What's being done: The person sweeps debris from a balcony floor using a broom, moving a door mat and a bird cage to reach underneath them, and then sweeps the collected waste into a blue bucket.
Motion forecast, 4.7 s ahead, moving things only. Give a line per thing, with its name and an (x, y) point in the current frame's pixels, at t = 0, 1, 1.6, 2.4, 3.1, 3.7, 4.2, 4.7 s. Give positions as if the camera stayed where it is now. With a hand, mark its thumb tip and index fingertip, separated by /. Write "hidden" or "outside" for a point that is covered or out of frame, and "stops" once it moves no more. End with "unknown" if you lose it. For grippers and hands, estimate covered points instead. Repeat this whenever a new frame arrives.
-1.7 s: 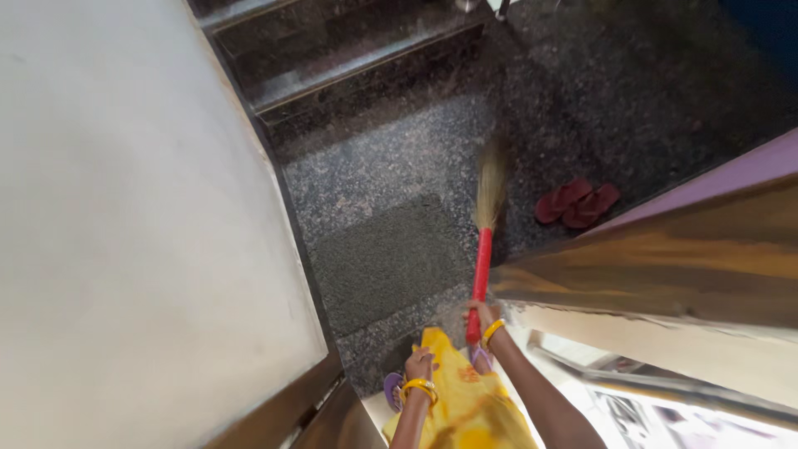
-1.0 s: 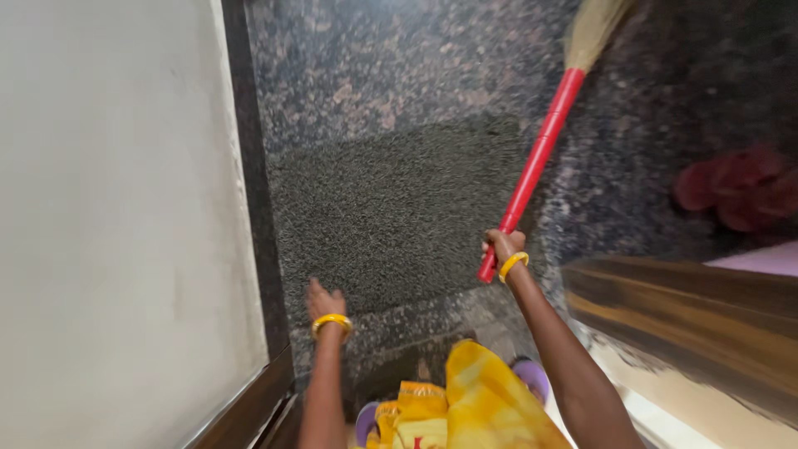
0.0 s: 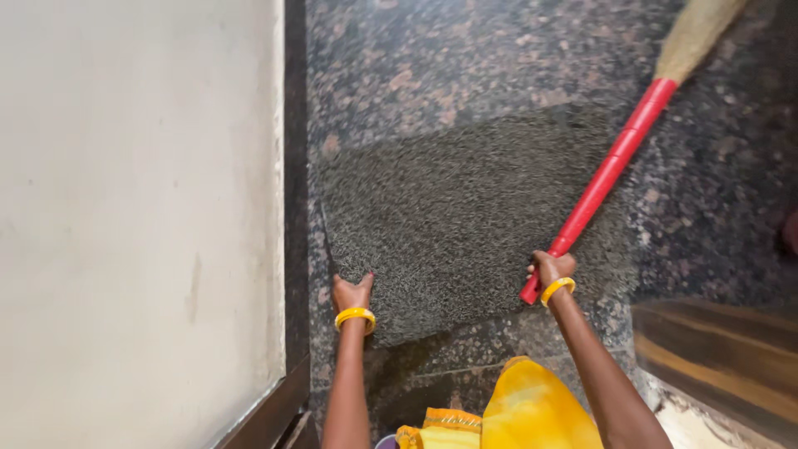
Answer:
grass broom with red handle: (655, 100) (656, 118) (420, 103) outside outside outside outside (594, 440)
dark grey door mat: (474, 218) (437, 226) (392, 263) hidden hidden hidden hidden hidden
left hand: (371, 272)/(339, 270) (437, 242)/(415, 233) (426, 308)/(403, 300) (419, 436)/(381, 419) outside outside unknown
right hand: (535, 253)/(542, 255) (548, 297)/(553, 296) (487, 325)/(485, 328) (647, 223)/(655, 200) outside outside outside outside

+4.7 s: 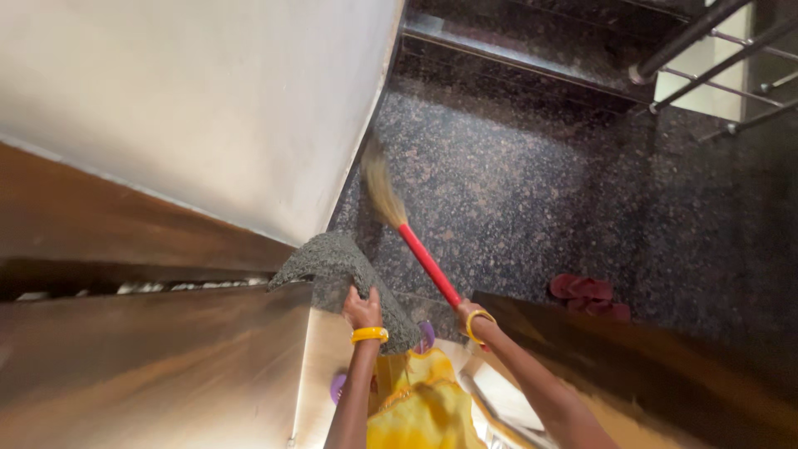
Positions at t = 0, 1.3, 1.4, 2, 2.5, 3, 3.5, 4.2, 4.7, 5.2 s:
grass broom with red handle: (409, 237) (487, 284) (499, 269) (454, 134) (451, 109) (476, 101) (471, 154) (431, 184) (430, 286) (446, 334)
dark grey door mat: (349, 277) (325, 313) (329, 302) (359, 220) (368, 202) (365, 194) (372, 209) (349, 245) (318, 299) (311, 336)
left hand: (374, 287)/(361, 286) (352, 330)/(342, 322) (356, 317)/(345, 309) (389, 244)/(375, 241) (401, 227)/(388, 227) (404, 223)/(388, 220) (404, 235)/(388, 232) (381, 273)/(363, 269) (341, 336)/(323, 324) (335, 377)/(326, 366)
right hand: (460, 315)/(460, 307) (464, 365)/(467, 365) (470, 336)/(473, 339) (474, 212)/(475, 214) (482, 175)/(486, 178) (529, 171)/(534, 175) (559, 200)/(576, 205) (484, 230)/(493, 238) (487, 401)/(490, 392) (428, 422)/(433, 418)

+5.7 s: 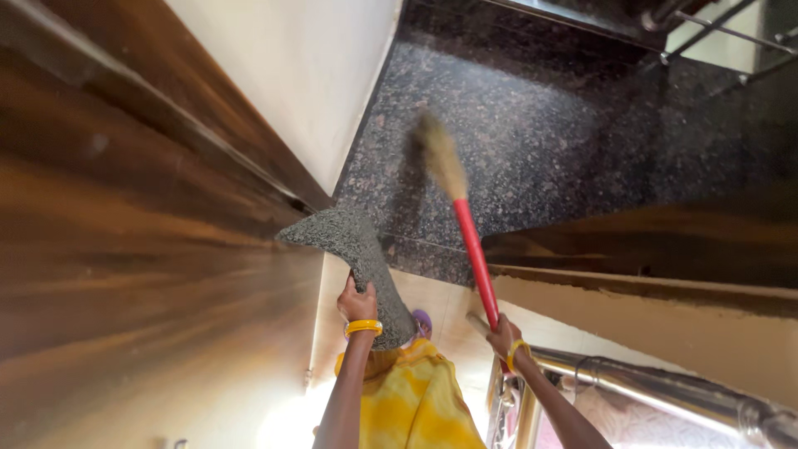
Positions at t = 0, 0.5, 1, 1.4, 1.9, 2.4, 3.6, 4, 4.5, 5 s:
grass broom with red handle: (464, 218) (433, 204) (425, 292) (467, 356) (450, 329) (421, 281) (400, 361) (449, 422) outside (456, 404)
dark grey door mat: (362, 256) (353, 271) (331, 309) (334, 355) (342, 356) (351, 358) (340, 392) (329, 427) outside outside
left hand: (371, 284)/(352, 273) (373, 302)/(354, 296) (355, 349)/(334, 340) (352, 398)/(333, 385) (365, 399)/(343, 391) (373, 398)/(353, 391) (363, 432)/(339, 422) outside outside outside
right hand: (487, 330)/(490, 318) (477, 275)/(480, 268) (505, 381)/(495, 363) outside outside/(479, 439) (471, 356)/(471, 348) (481, 422)/(484, 416) outside outside outside

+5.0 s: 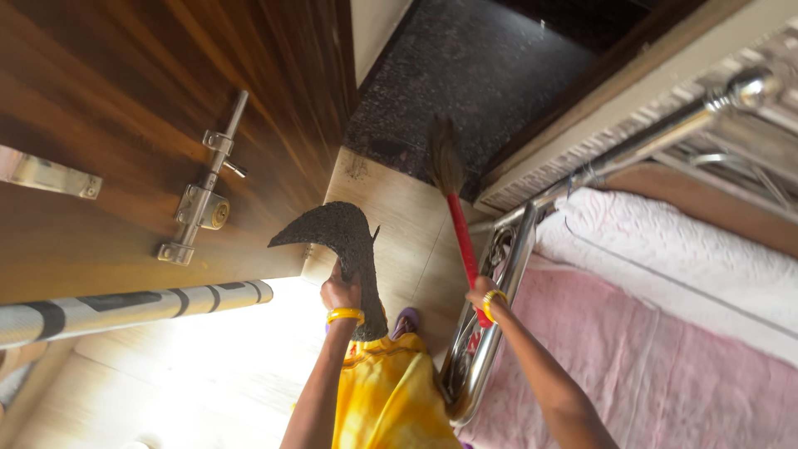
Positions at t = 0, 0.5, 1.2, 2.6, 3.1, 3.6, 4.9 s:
grass broom with red handle: (458, 215) (399, 222) (424, 271) (434, 238) (492, 154) (508, 103) (398, 177)
dark grey door mat: (349, 239) (342, 245) (348, 261) (351, 238) (438, 158) (420, 144) (420, 144)
left hand: (356, 274)/(338, 259) (363, 275)/(344, 260) (356, 290)/(337, 273) (363, 250)/(352, 229) (449, 164)/(436, 151) (404, 63)/(381, 52) (423, 95)/(331, 23)
right hand: (470, 300)/(471, 297) (472, 293)/(462, 282) (458, 360)/(459, 356) (436, 352)/(440, 343) (491, 274)/(494, 262) (476, 216)/(485, 206) (455, 235)/(451, 231)

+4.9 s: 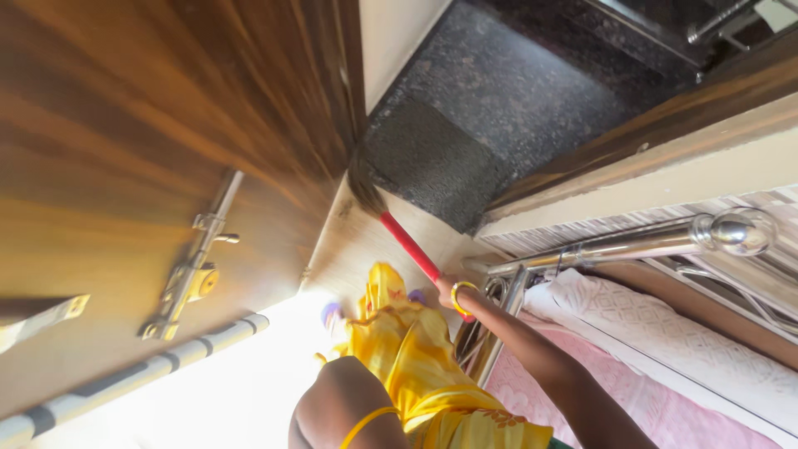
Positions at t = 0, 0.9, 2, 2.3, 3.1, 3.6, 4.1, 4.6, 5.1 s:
grass broom with red handle: (393, 226) (338, 309) (365, 344) (374, 339) outside outside outside outside outside
brown wooden door with metal bolt: (162, 181) (102, 246) (205, 204) (230, 198) (294, 243) stops
left hand: (378, 293)/(287, 241) (85, 369)/outside (41, 278)/outside (58, 283)/outside outside outside outside outside outside
right hand: (444, 290)/(441, 284) (374, 379)/(373, 370) (454, 420)/(450, 405) (426, 426)/(424, 410) outside outside outside outside outside

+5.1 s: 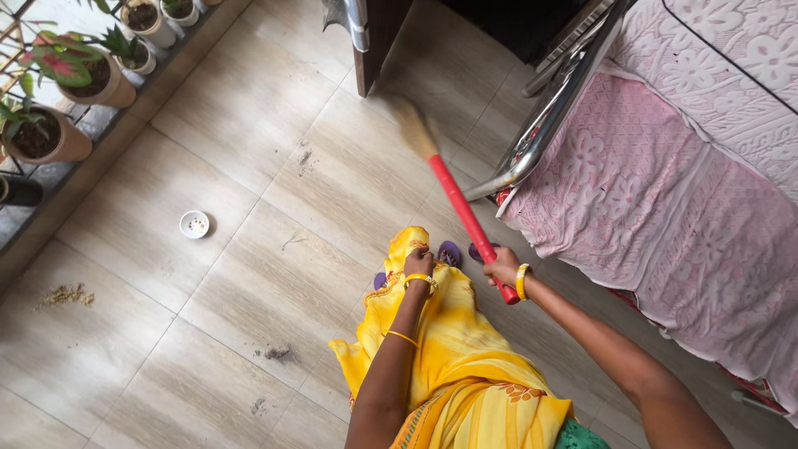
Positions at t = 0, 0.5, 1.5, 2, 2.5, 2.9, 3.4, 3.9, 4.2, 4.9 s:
grass broom with red handle: (446, 181) (405, 236) (433, 291) (327, 364) (462, 299) (406, 361) (424, 291) (438, 205) (362, 214) (346, 226)
left hand: (430, 250)/(428, 243) (409, 269)/(404, 264) (445, 327)/(446, 321) (394, 396)/(387, 390) (442, 371)/(439, 360) (442, 374)/(437, 366) (436, 367)/(431, 358) (419, 291)/(416, 285) (406, 272)/(404, 265) (369, 240)/(369, 233)
right hand: (483, 268)/(486, 263) (438, 300)/(442, 296) (487, 337)/(490, 332) (436, 391)/(432, 381) (498, 370)/(500, 363) (482, 413)/(481, 404) (496, 373)/(494, 359) (471, 261)/(473, 254) (430, 253)/(429, 251) (437, 246)/(435, 241)

